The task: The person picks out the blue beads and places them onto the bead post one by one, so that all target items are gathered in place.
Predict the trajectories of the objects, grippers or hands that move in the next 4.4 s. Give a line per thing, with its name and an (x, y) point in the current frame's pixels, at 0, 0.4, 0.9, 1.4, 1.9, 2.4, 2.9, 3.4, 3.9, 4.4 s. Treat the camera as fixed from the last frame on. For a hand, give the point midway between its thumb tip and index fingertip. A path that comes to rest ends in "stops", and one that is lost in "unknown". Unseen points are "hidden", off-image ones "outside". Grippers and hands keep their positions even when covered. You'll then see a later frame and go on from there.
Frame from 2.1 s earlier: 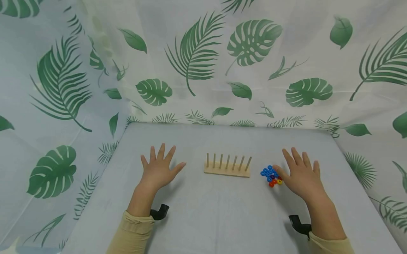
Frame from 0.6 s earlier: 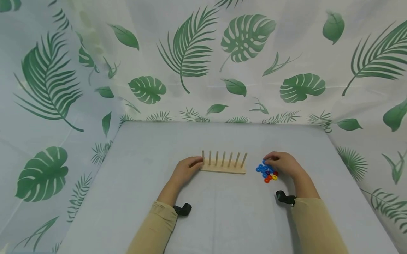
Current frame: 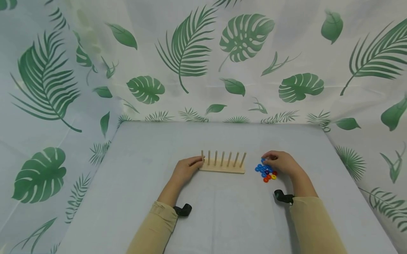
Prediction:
blue bead: (263, 160) (265, 160) (265, 158) (260, 150) (245, 151) (239, 155) (236, 161) stops
right hand: (269, 160) (270, 159) (270, 159) (264, 151) (251, 152) (246, 155) (241, 163) (241, 163) (246, 159) (266, 155)

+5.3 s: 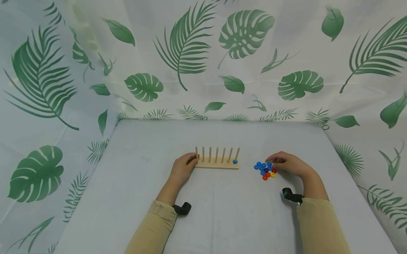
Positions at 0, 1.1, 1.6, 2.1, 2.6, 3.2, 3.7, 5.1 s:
blue bead: (269, 164) (269, 163) (269, 163) (270, 160) (270, 153) (256, 146) (244, 146) (236, 157)
right hand: (276, 163) (275, 163) (274, 163) (276, 161) (274, 154) (261, 146) (250, 146) (241, 158)

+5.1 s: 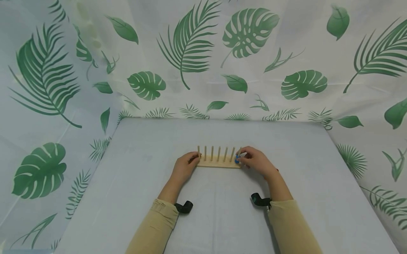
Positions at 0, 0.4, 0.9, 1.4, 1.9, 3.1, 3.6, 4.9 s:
right hand: (244, 157) (243, 160) (243, 160) (249, 155) (267, 153) (272, 162) stops

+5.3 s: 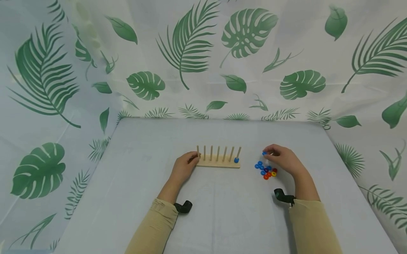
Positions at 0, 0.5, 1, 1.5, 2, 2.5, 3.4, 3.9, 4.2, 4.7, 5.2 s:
blue bead: (265, 154) (257, 148) (248, 146) (242, 146) (239, 150) (237, 157) stops
right hand: (269, 154) (263, 149) (254, 146) (248, 146) (245, 150) (243, 157) (244, 158) (259, 153) (269, 155) (277, 163) (276, 164)

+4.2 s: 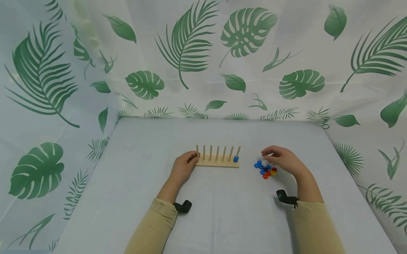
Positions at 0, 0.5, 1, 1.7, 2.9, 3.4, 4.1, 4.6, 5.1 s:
blue bead: (269, 167) (269, 167) (268, 165) (268, 163) (260, 151) (250, 146) (240, 146) (238, 152) (237, 157)
right hand: (269, 155) (276, 163) (275, 164) (274, 163) (265, 152) (254, 147) (246, 146) (244, 153) (243, 157)

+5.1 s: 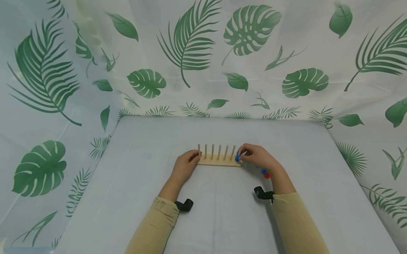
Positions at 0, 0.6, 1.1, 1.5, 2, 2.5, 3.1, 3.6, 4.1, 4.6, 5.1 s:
blue bead: (261, 162) (261, 162) (261, 162) (261, 162) (261, 162) (261, 161) (261, 160) (261, 157) (260, 148) (250, 144) (244, 144)
right hand: (245, 157) (247, 155) (260, 153) (266, 154) (268, 159) (267, 161) (266, 160) (267, 159) (265, 149) (256, 144) (250, 144)

